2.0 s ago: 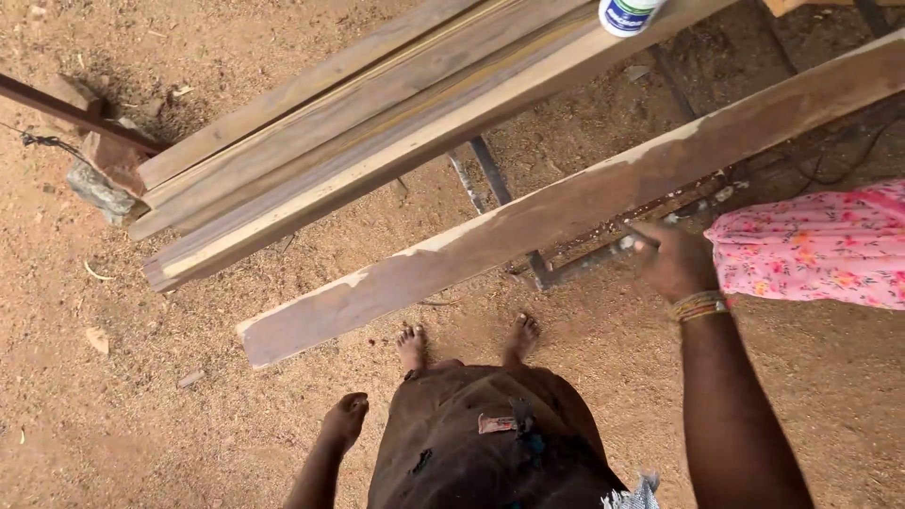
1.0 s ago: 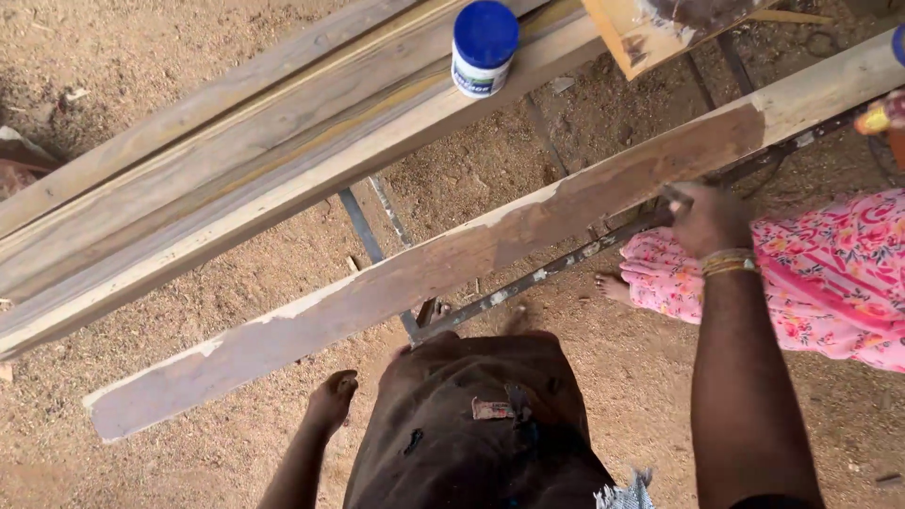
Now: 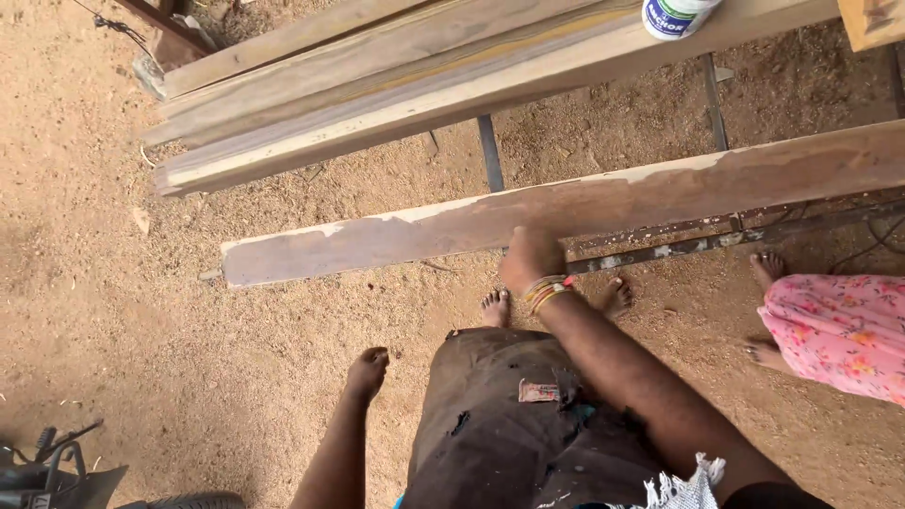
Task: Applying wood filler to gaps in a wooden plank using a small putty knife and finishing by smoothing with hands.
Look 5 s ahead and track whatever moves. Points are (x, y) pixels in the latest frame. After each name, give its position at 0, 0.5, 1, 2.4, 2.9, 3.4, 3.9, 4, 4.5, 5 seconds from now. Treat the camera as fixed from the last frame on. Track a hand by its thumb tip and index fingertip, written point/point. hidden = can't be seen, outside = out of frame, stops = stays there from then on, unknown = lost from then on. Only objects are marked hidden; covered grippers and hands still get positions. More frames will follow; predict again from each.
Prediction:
small putty knife: (518, 240) (795, 234) (812, 226) (594, 290) (487, 270) (329, 299) (484, 343) (563, 354) outside outside
left hand: (386, 353)/(386, 350) (403, 360)/(401, 353) (410, 360)/(407, 352) (413, 334)/(411, 324) (255, 379)/(255, 372) (183, 383)/(186, 373) (308, 370)/(306, 363) (348, 364)/(346, 357) (611, 335)/(613, 327) (802, 212)/(800, 121)
right hand: (511, 257)/(511, 255) (773, 243)/(784, 234) (796, 231)/(813, 228) (588, 298)/(593, 279) (477, 277)/(492, 260) (318, 301)/(322, 283) (484, 343)/(482, 330) (569, 360)/(566, 346) outside outside

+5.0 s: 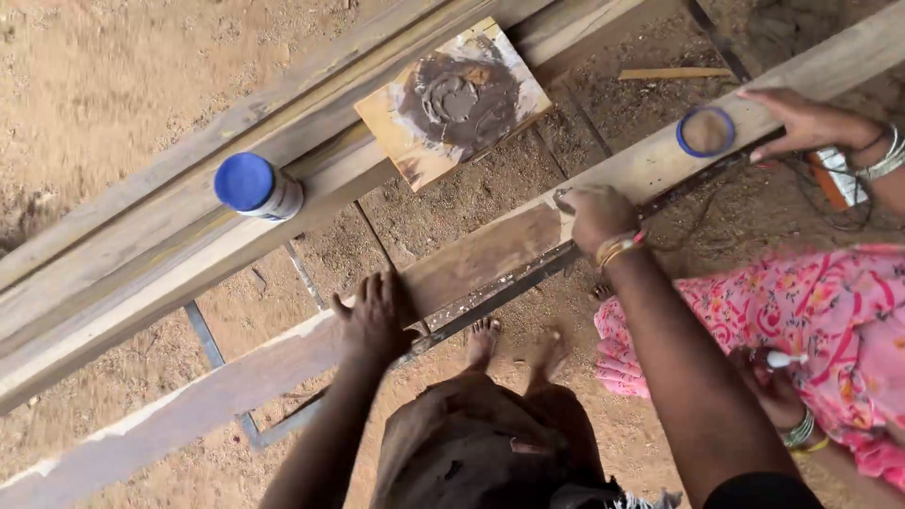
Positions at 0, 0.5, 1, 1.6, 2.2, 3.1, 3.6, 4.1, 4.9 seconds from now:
small putty knife: (564, 202) (597, 216) (625, 213) (543, 218) (636, 162) (478, 154) (629, 203) (625, 195) (629, 186)
left hand: (421, 333)/(388, 265) (411, 320)/(389, 263) (401, 302)/(385, 265) (398, 298)/(384, 262) (404, 300)/(386, 264) (416, 188)/(435, 194) (451, 299)/(426, 241) (447, 308)/(422, 245) (442, 307)/(418, 244)
right hand: (584, 211)/(568, 205) (611, 219)/(599, 223) (653, 210)/(631, 195) (552, 226)/(542, 211) (620, 188)/(618, 176) (497, 155)/(482, 147) (635, 223)/(622, 201) (634, 208)/(624, 197) (654, 195)/(646, 179)

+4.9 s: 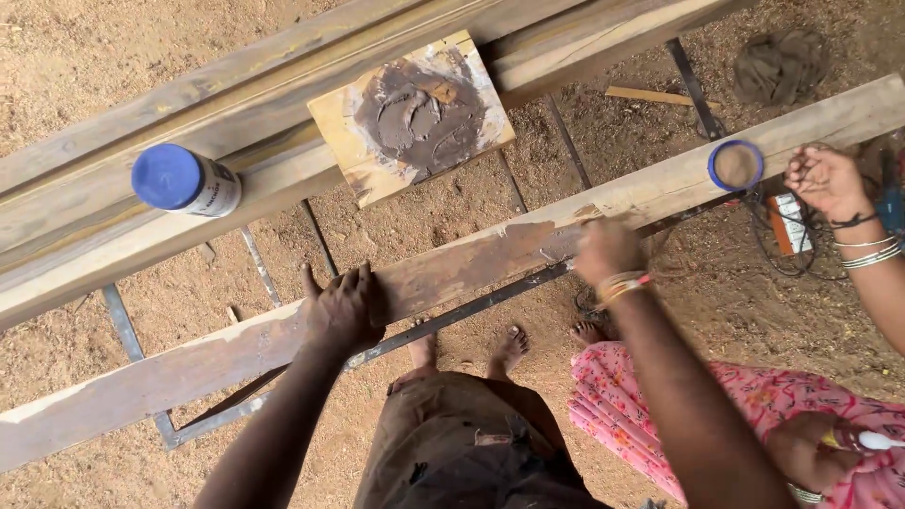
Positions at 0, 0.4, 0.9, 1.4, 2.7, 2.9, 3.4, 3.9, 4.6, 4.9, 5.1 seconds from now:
small putty knife: (583, 232) (614, 209) (625, 249) (616, 232) (579, 244) (520, 271) (580, 281) (585, 267) (570, 278) (565, 269) (584, 267)
left hand: (377, 330)/(360, 262) (381, 323)/(366, 261) (378, 322)/(365, 262) (383, 326)/(366, 262) (375, 322)/(363, 260) (375, 316)/(363, 258) (377, 326)/(364, 264) (374, 317)/(364, 259) (374, 328)/(365, 263) (375, 332)/(363, 260) (376, 309)/(364, 257)
right hand: (605, 246)/(600, 228) (617, 239)/(600, 214) (611, 262)/(627, 246) (632, 254)/(612, 236) (585, 256)/(577, 244) (542, 281)/(535, 271) (563, 288)/(570, 273) (581, 281)/(580, 255) (559, 281)/(569, 270) (562, 279)/(571, 261) (575, 273)/(583, 257)

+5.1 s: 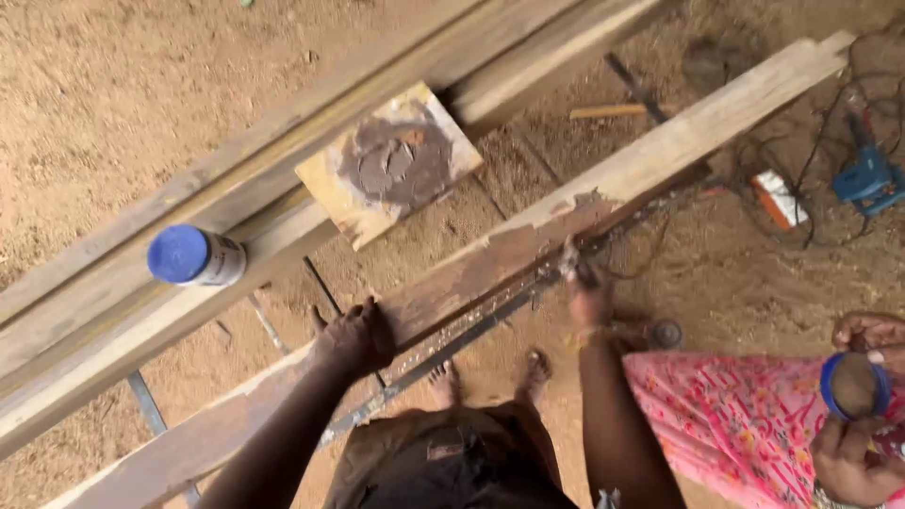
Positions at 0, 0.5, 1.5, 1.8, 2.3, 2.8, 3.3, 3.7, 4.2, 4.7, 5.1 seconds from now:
small putty knife: (574, 262) (610, 186) (658, 167) (672, 145) (644, 198) (639, 162) (493, 273) (603, 224) (746, 136) (643, 223) (496, 324)
long wooden plank coated with filler: (438, 294) (441, 295) (453, 303) (453, 303) (453, 303) (453, 303) (453, 303) (453, 303) (453, 303) (453, 303) (425, 310)
left hand: (383, 336)/(364, 289) (387, 348)/(367, 291) (389, 337)/(365, 289) (385, 349)/(368, 300) (380, 340)/(365, 297) (377, 336)/(359, 295) (382, 344)/(363, 293) (385, 331)/(365, 292) (393, 359)/(365, 295) (378, 333)/(362, 298) (376, 335)/(361, 305)
right hand: (567, 268)/(572, 253) (610, 192)/(609, 178) (663, 185)/(642, 187) (700, 158)/(669, 146) (646, 211)/(649, 209) (608, 203)/(605, 197) (492, 283)/(492, 280) (601, 228)/(594, 216) (761, 160)/(743, 140) (630, 225)/(642, 214) (486, 325)/(488, 310)

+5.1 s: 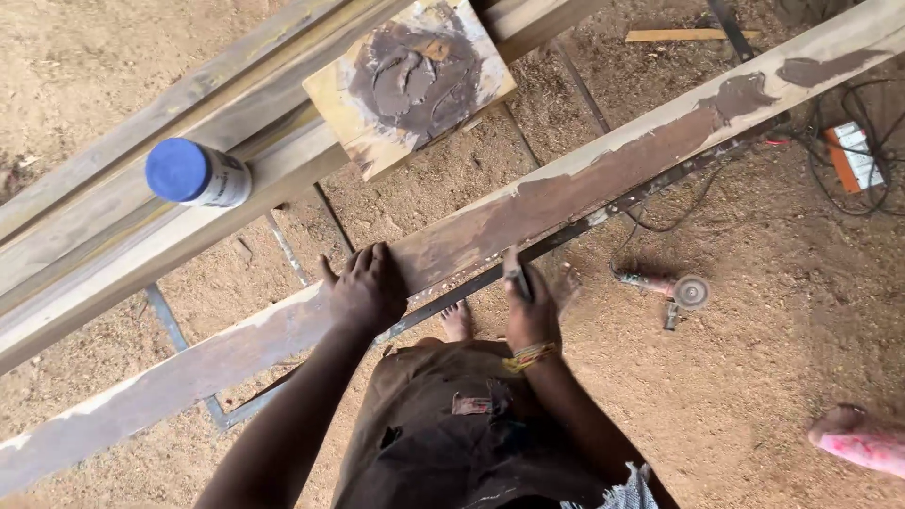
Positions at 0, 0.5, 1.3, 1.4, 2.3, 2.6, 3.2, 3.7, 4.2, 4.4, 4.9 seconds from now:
small putty knife: (518, 274) (643, 202) (609, 183) (551, 219) (636, 170) (596, 193) (644, 166) (567, 171) (565, 172) (586, 160) (655, 130)
long wooden plank coated with filler: (445, 250) (453, 236) (454, 240) (458, 239) (466, 252) stops
right hand: (507, 274)/(511, 258) (635, 221)/(650, 200) (608, 208)/(607, 197) (555, 236)/(551, 231) (641, 193)/(639, 189) (619, 203)/(599, 189) (664, 181)/(665, 181) (545, 176)/(541, 170) (579, 193)/(564, 182) (594, 183)/(575, 168) (646, 146)/(634, 136)

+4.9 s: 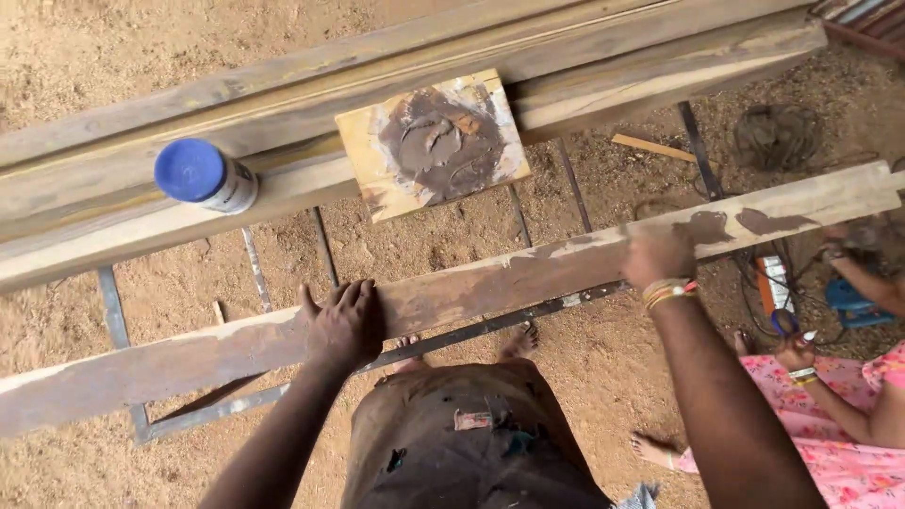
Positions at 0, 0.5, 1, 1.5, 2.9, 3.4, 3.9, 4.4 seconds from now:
small putty knife: (632, 236) (445, 278) (488, 283) (457, 291) (414, 283) (468, 297) (341, 319) (713, 242)
left hand: (372, 316)/(365, 277) (372, 326)/(364, 273) (368, 329)/(363, 273) (369, 338)/(362, 278) (275, 363)/(249, 309) (276, 363)/(248, 311) (264, 358)/(246, 315) (420, 346)/(389, 273)
right hand: (622, 248)/(613, 235) (459, 284)/(458, 279) (498, 293)/(482, 274) (474, 310)/(453, 294) (420, 290)/(424, 297) (476, 310)/(476, 305) (337, 345)/(338, 339) (717, 245)/(710, 229)

